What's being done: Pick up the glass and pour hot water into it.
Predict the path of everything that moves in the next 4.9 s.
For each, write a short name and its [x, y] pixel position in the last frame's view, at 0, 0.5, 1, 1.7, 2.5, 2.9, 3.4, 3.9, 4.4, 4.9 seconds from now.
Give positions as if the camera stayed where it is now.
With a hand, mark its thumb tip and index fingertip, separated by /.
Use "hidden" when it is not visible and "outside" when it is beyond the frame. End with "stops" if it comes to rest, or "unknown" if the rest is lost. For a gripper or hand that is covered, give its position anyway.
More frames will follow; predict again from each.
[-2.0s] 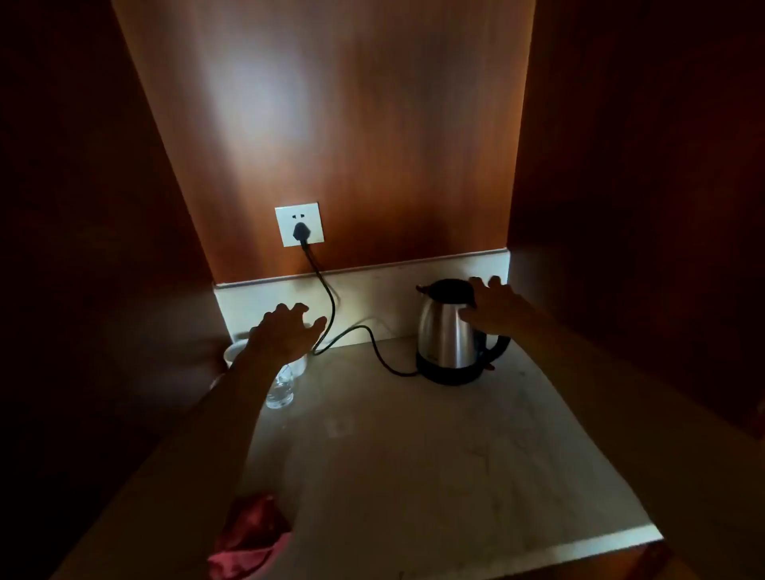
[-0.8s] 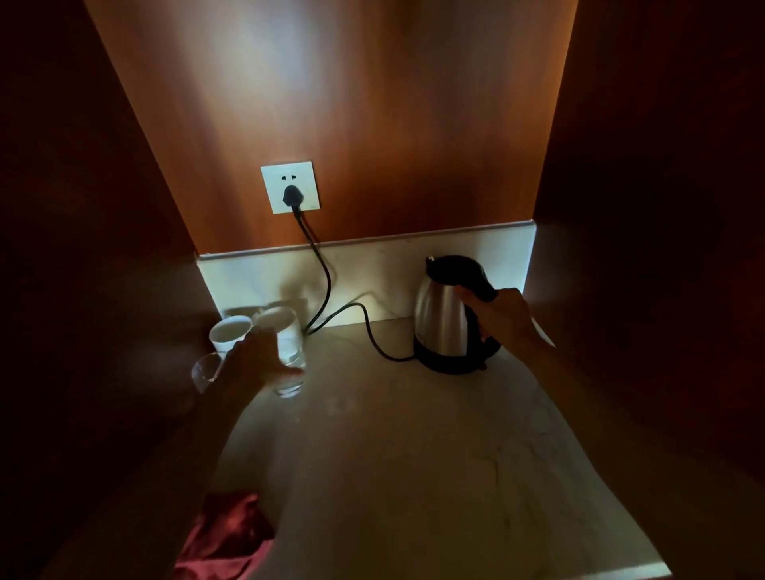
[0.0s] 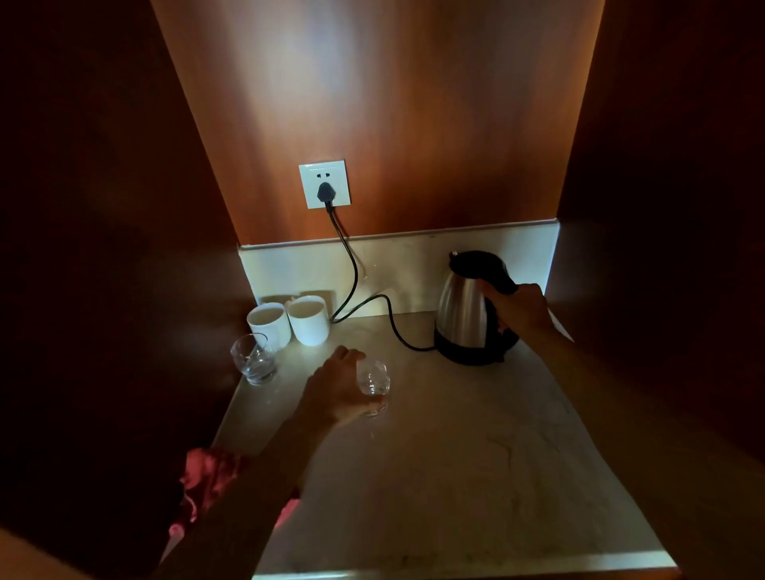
steel electric kettle: [472, 307] [472, 306] [481, 307] [467, 369] [458, 397] [453, 395] [449, 389] [448, 384] [449, 389] [448, 362]
clear drinking glass: [372, 385] [368, 384] [366, 386] [360, 398] [361, 399] [359, 402] [357, 399] [360, 398] stops
left hand: [390, 400]/[368, 354] [385, 403]/[369, 366] [385, 406]/[371, 369] [383, 416]/[372, 376] [382, 419]/[367, 373] stops
right hand: [477, 282]/[498, 309] [495, 267]/[507, 303] [515, 245]/[528, 290] [474, 280]/[516, 314] [432, 314]/[477, 333] [419, 316]/[463, 333] [410, 312]/[454, 327] [401, 315]/[445, 322] [413, 312]/[454, 326] [460, 279]/[494, 314]

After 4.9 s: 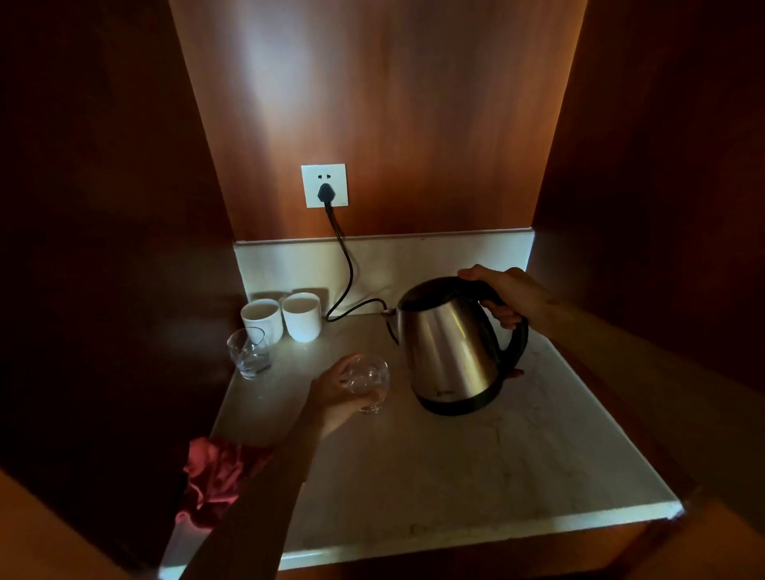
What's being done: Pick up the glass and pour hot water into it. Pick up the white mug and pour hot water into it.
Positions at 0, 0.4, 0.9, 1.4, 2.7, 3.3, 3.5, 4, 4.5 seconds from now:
steel electric kettle: [452, 346] [462, 305] [481, 301] [470, 301] [465, 302] [456, 312] [452, 335] [445, 374] [461, 415]
clear drinking glass: [367, 383] [359, 353] [357, 334] stops
white mug: [302, 317] [302, 317] [302, 317] [302, 317] [308, 305] [353, 346] [366, 383] [371, 402] [367, 406]
left hand: [381, 405]/[365, 361] [378, 368]/[359, 347] [376, 330]/[360, 322] [378, 332]/[359, 317] [325, 315]/[299, 283] [371, 367]/[356, 320] [384, 404]/[366, 349] [395, 426]/[366, 362] [388, 414]/[364, 367]
right hand: [461, 273]/[492, 303] [491, 250]/[512, 285] [514, 256]/[524, 291] [504, 258]/[513, 294] [497, 259]/[509, 295] [493, 258]/[507, 299] [489, 275]/[508, 315] [475, 302]/[496, 345] [454, 324]/[496, 356]

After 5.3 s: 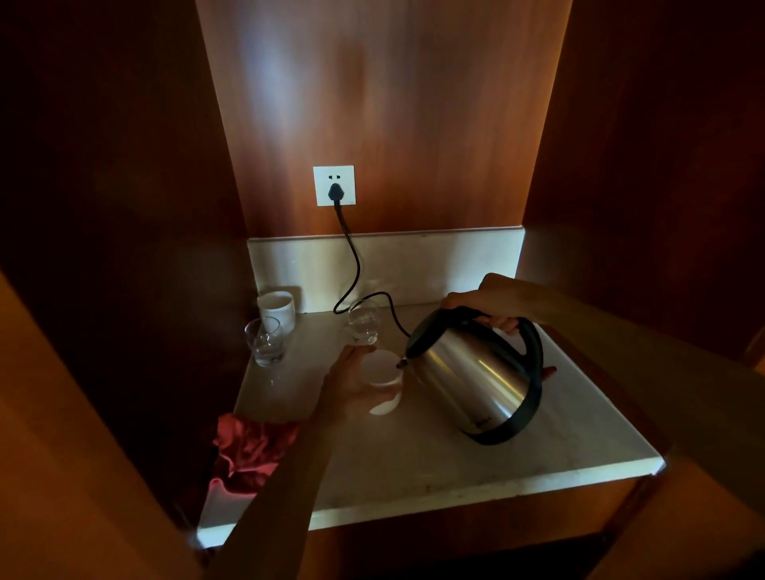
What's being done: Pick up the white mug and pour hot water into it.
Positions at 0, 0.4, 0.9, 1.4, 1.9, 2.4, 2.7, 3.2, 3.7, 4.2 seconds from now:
steel electric kettle: [473, 374] [472, 370] [470, 362] [468, 358] [467, 356] [466, 355] [467, 357] [468, 360] [474, 380] [446, 331]
right hand: [444, 304]/[484, 316] [433, 301]/[471, 310] [429, 299]/[465, 301] [422, 299]/[457, 298] [417, 298]/[453, 296] [416, 299]/[451, 296] [418, 300]/[454, 298] [419, 301]/[453, 301] [441, 306]/[477, 323] [474, 268]/[491, 305]

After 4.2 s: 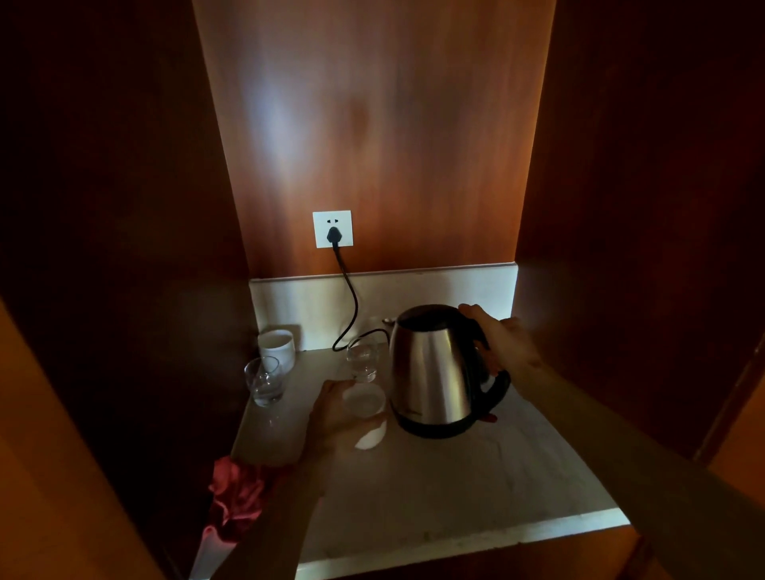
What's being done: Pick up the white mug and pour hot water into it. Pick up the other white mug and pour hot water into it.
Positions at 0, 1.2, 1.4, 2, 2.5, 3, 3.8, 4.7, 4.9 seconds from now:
steel electric kettle: [436, 371] [392, 327] [389, 325] [363, 330] [365, 331] [374, 333] [433, 382] [459, 423] [459, 429]
white mug: [365, 415] [328, 355] stops
white mug: [277, 350] [277, 350] [277, 350] [279, 349] [277, 353] [287, 333] [347, 395] [359, 441] [358, 441]
left hand: [387, 419]/[363, 387] [345, 350]/[326, 348] [345, 344]/[331, 341] [303, 341]/[285, 340] [292, 354]/[285, 351] [303, 326]/[296, 317] [385, 402]/[344, 375] [385, 449]/[346, 411] [388, 446]/[349, 411]
right hand: [461, 308]/[479, 344] [418, 279]/[435, 306] [417, 277]/[434, 304] [388, 278]/[408, 305] [393, 285]/[416, 308] [401, 282]/[421, 310] [458, 309]/[479, 346] [453, 339]/[481, 370] [441, 345]/[473, 372]

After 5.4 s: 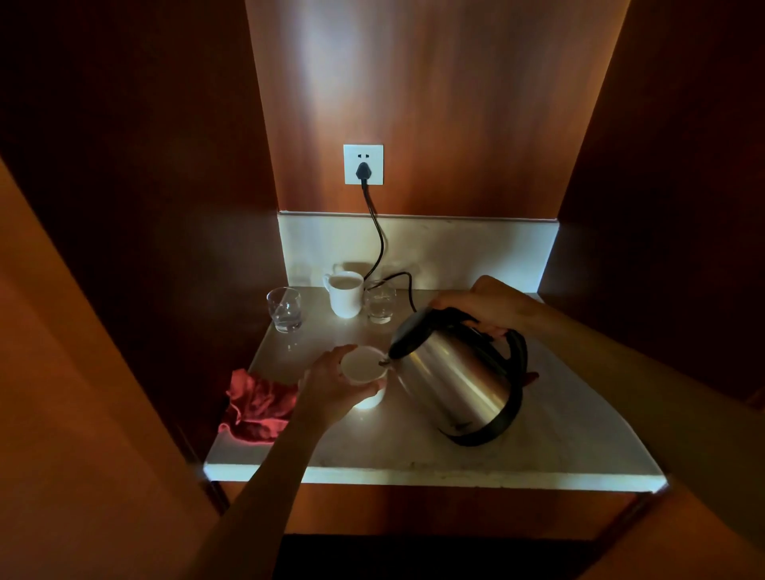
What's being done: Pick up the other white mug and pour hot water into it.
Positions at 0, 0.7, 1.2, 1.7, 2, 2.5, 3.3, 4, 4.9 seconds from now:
steel electric kettle: [455, 375] [453, 362] [452, 353] [450, 349] [449, 346] [446, 344] [443, 342] [447, 350] [433, 328]
white mug: [365, 377] [364, 376] [364, 377] [364, 376] [364, 376] [363, 375] [363, 375] [363, 376] [344, 316]
left hand: [387, 380]/[356, 344] [388, 383]/[357, 345] [388, 384]/[358, 345] [387, 385]/[357, 347] [386, 385]/[358, 344] [385, 384]/[356, 346] [386, 383]/[357, 344] [386, 385]/[357, 344] [374, 320]/[332, 296]
right hand: [429, 301]/[464, 323] [408, 297]/[449, 308] [398, 294]/[440, 299] [392, 293]/[434, 294] [388, 295]/[431, 294] [382, 294]/[424, 289] [378, 293]/[420, 289] [386, 293]/[430, 298] [452, 255]/[472, 294]

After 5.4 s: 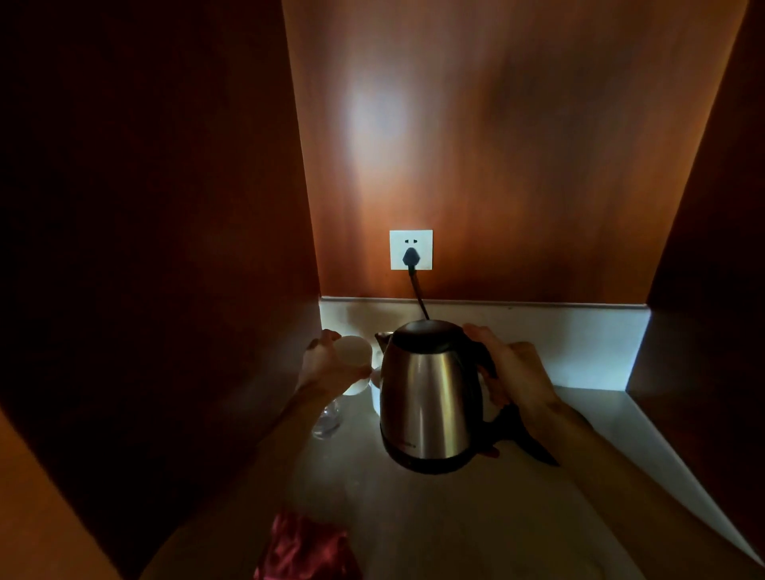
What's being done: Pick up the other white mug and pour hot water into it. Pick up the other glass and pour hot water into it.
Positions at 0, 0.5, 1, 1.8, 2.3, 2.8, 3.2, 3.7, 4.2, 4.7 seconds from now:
steel electric kettle: [433, 396] [416, 375] [417, 387] [436, 424] [456, 454] [487, 475] [580, 554] outside outside outside
clear drinking glass: [326, 420] [326, 420] [326, 420] [326, 420] [324, 408] [371, 434] [435, 525] [460, 556] [444, 556] [441, 563]
left hand: [374, 371]/[341, 343] [377, 361]/[348, 336] [371, 374]/[343, 349] [360, 406]/[343, 366] [344, 423]/[336, 391] [386, 447]/[378, 402] [455, 547]/[444, 480] outside/[468, 504] outside/[436, 518] outside/[440, 518]
right hand: [467, 325]/[485, 366] [456, 316]/[473, 349] [461, 327]/[479, 364] [479, 357]/[501, 398] [497, 386]/[520, 428] [532, 397]/[555, 450] [623, 448]/[669, 525] [639, 473]/[687, 562] [612, 481]/[682, 564] [544, 477]/[617, 530]

